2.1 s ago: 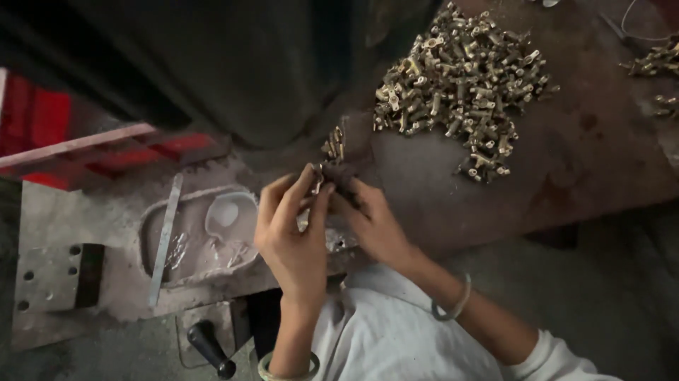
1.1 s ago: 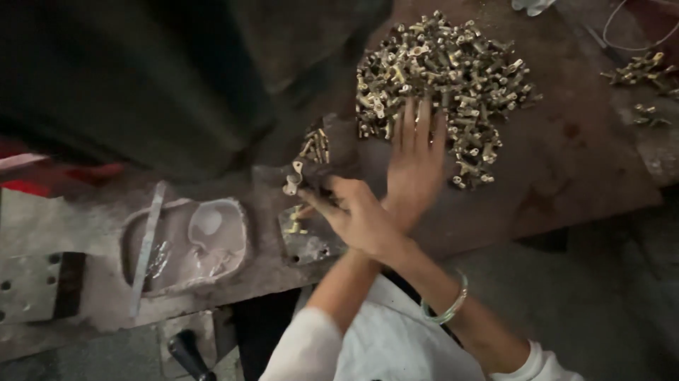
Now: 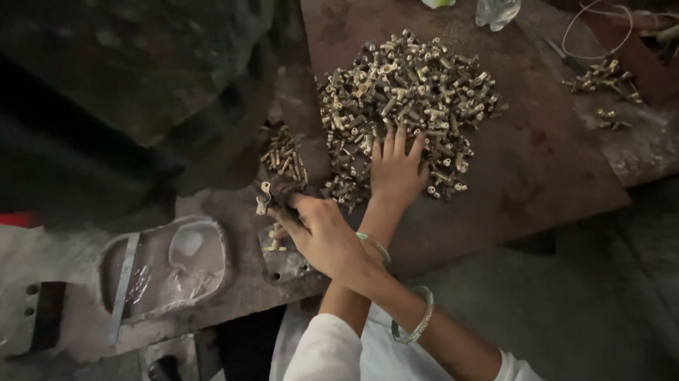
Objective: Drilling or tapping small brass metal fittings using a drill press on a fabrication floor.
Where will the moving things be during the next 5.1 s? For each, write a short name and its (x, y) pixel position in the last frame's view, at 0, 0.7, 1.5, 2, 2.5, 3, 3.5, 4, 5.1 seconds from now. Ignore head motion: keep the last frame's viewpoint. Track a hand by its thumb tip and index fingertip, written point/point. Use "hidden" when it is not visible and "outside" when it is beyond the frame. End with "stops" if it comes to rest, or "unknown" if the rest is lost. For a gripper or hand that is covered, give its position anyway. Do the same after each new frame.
small brass valve fitting: hidden hidden (288, 346) (276, 328) (271, 288) (258, 286) stops
left hand: (423, 163)/(415, 132) (390, 184)/(388, 162) (328, 300)/(328, 277) (310, 289)/(313, 260) (295, 276)/(282, 249) (321, 277)/(327, 261) (205, 282)/(205, 270) (274, 298)/(270, 287) (280, 238)/(266, 240)
right hand: (271, 212)/(269, 204) (267, 209)/(274, 205) (268, 207)/(251, 199) (272, 210)/(252, 196) (272, 211)/(256, 203) (274, 217)/(266, 210) (275, 217)/(269, 217) stops

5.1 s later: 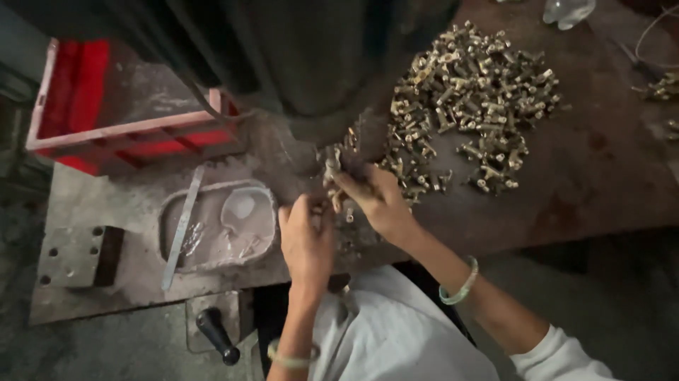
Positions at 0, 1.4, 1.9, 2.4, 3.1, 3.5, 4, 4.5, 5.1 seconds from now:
dark handheld holding tool: (353, 171) (369, 179) (356, 172) (359, 177) (379, 202) (358, 224) (363, 182) (351, 180) (348, 167)
small brass valve fitting: (332, 167) (347, 179) (333, 170) (335, 175) (324, 207) (192, 196) hidden hidden hidden
small brass valve fitting: (317, 211) hidden (319, 208) (312, 226) (353, 196) (345, 189) (331, 175) stops
left hand: (332, 206)/(318, 206) (316, 214)/(316, 202) (333, 204)/(318, 209) (313, 233)/(302, 215) (335, 209)/(326, 191) (208, 201)/(190, 175) (337, 189)/(308, 171) (387, 242)/(383, 221) (375, 232)/(375, 222)
right hand: (339, 182)/(331, 183) (354, 199)/(352, 187) (340, 186)/(333, 186) (341, 184)/(332, 186) (364, 227)/(369, 223) (373, 244)/(370, 240) (348, 191)/(340, 175) (333, 189)/(334, 184) (342, 188)/(330, 185)

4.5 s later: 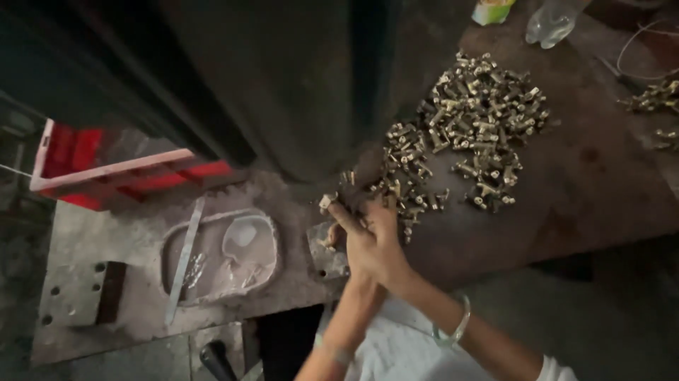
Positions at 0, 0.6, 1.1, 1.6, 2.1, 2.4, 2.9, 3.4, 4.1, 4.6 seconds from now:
dark handheld holding tool: (350, 198) (347, 186) (349, 184) (348, 183) (345, 181) (345, 183) (350, 184) (357, 195) stops
small brass valve fitting: hidden (390, 248) (394, 257) (400, 271) (393, 257) (369, 255) (337, 249) stops
left hand: (389, 256)/(385, 235) (377, 248)/(376, 238) (398, 250)/(405, 226) (392, 281)/(390, 261) (377, 274)/(381, 248) (363, 274)/(371, 246) (398, 248)/(397, 235) (255, 272)/(255, 258) (336, 285)/(331, 276) (337, 263)/(328, 259)
right hand: (333, 207)/(333, 202) (342, 206)/(330, 203) (339, 204)/(327, 202) (340, 204)/(327, 201) (339, 205)/(326, 199) (342, 203)/(329, 195) stops

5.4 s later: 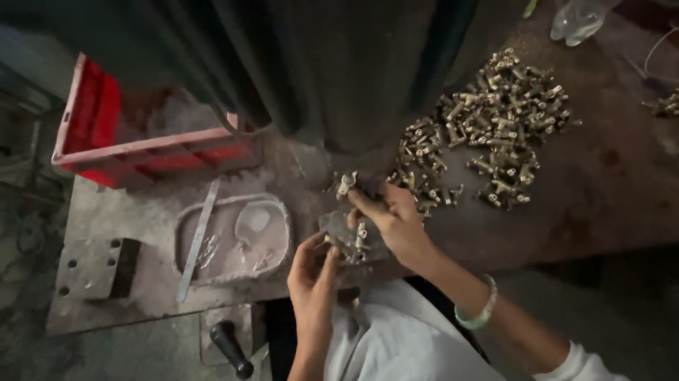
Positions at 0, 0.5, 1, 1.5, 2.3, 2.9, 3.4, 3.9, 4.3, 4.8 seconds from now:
dark handheld holding tool: (368, 188) (373, 197) (387, 273) (377, 225) (364, 192) (363, 192) (362, 181) (359, 177) (367, 194) (366, 192)
small brass valve fitting: (337, 244) (342, 238) (348, 231) (353, 224) (341, 199) (342, 190) stops
small brass valve fitting: hidden hidden hidden hidden hidden hidden (411, 257) (358, 222) (357, 244) (357, 244)
left hand: (335, 252)/(327, 236) (337, 221)/(338, 195) (348, 285)/(348, 274) (355, 241)/(344, 217) (402, 247)/(405, 233) (399, 222)/(403, 216) (389, 272)/(393, 244) (360, 247)/(358, 229) (387, 289)/(394, 279) (272, 263)/(276, 253)
right hand: (353, 199)/(344, 199) (361, 210)/(351, 199) (379, 280)/(389, 270) (370, 237)/(371, 226) (352, 190)/(365, 188) (350, 200)/(350, 191) (355, 202)/(341, 199) (355, 200)/(339, 191) (352, 201)/(344, 198) (353, 203)/(344, 203)

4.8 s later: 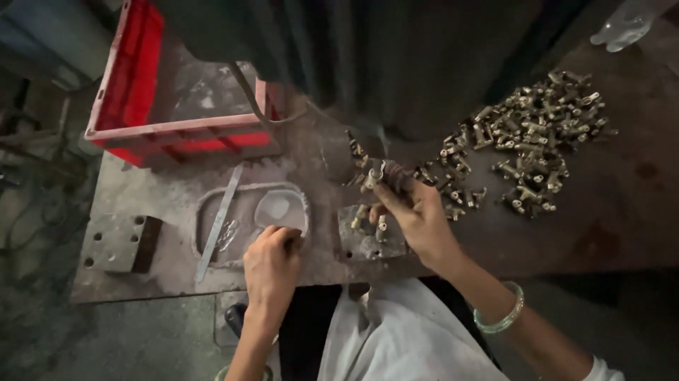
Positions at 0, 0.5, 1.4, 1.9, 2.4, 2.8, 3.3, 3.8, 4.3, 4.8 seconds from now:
dark handheld holding tool: (395, 177) (398, 174) (399, 182) (399, 180) (401, 188) (403, 179) (400, 182) (406, 211) (400, 241) (405, 194)
small brass valve fitting: (372, 177) (375, 175) (374, 177) (378, 174) (383, 191) (381, 178) (378, 181) (382, 210) (297, 186) hidden
small brass valve fitting: (359, 219) (359, 219) (356, 218) (357, 243) (354, 236) (351, 230) (347, 222) (360, 210) (372, 198) (385, 187)
left hand: (293, 242)/(297, 232) (365, 259)/(362, 250) (364, 222)/(356, 208) (357, 251)/(347, 229) (363, 218)/(371, 192) (365, 227)/(358, 208) (348, 233)/(332, 205) (352, 223)/(356, 202) (279, 220)/(282, 211) (383, 210)/(374, 183)
right hand: (381, 187)/(371, 187) (382, 185)/(372, 183) (380, 187)/(373, 185) (384, 185)/(373, 182) (397, 206)/(389, 198) (381, 189)/(374, 182) (385, 189)/(376, 184) (391, 215)/(384, 199) (414, 264)/(419, 255) (393, 209)/(386, 196)

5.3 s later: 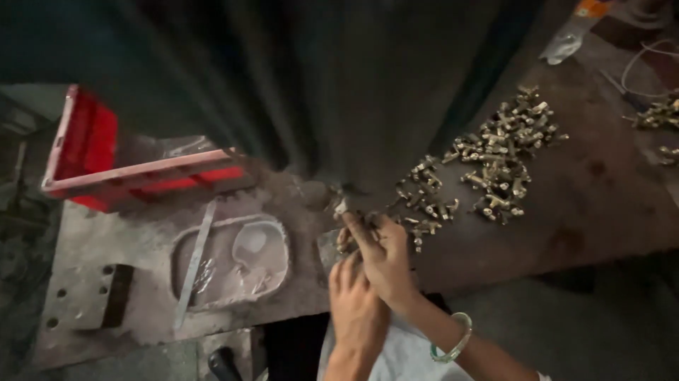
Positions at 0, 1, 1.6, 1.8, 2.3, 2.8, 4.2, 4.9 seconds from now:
dark handheld holding tool: (362, 219) (368, 192) (367, 196) (367, 194) (379, 208) (376, 211) (378, 200) (379, 208)
small brass valve fitting: (342, 207) (346, 203) (347, 207) (346, 204) (357, 206) (357, 210) (357, 200) (359, 207)
small brass valve fitting: (343, 244) (343, 244) (343, 244) (343, 244) (343, 244) (343, 244) hidden (323, 287)
small brass valve fitting: hidden (417, 264) (372, 266) (359, 267) stops
left hand: (379, 277)/(378, 258) (401, 282)/(404, 263) (387, 256)/(389, 234) (422, 234)/(421, 227) (309, 305)/(321, 281) (276, 276)/(276, 269) (346, 249)/(342, 234) (335, 282)/(323, 259)
right hand: (349, 217)/(343, 221) (360, 213)/(344, 207) (362, 213)/(347, 207) (362, 217)/(351, 210) (360, 224)/(350, 218) (360, 221)/(348, 209) (361, 216)/(351, 211) (364, 217)/(352, 210)

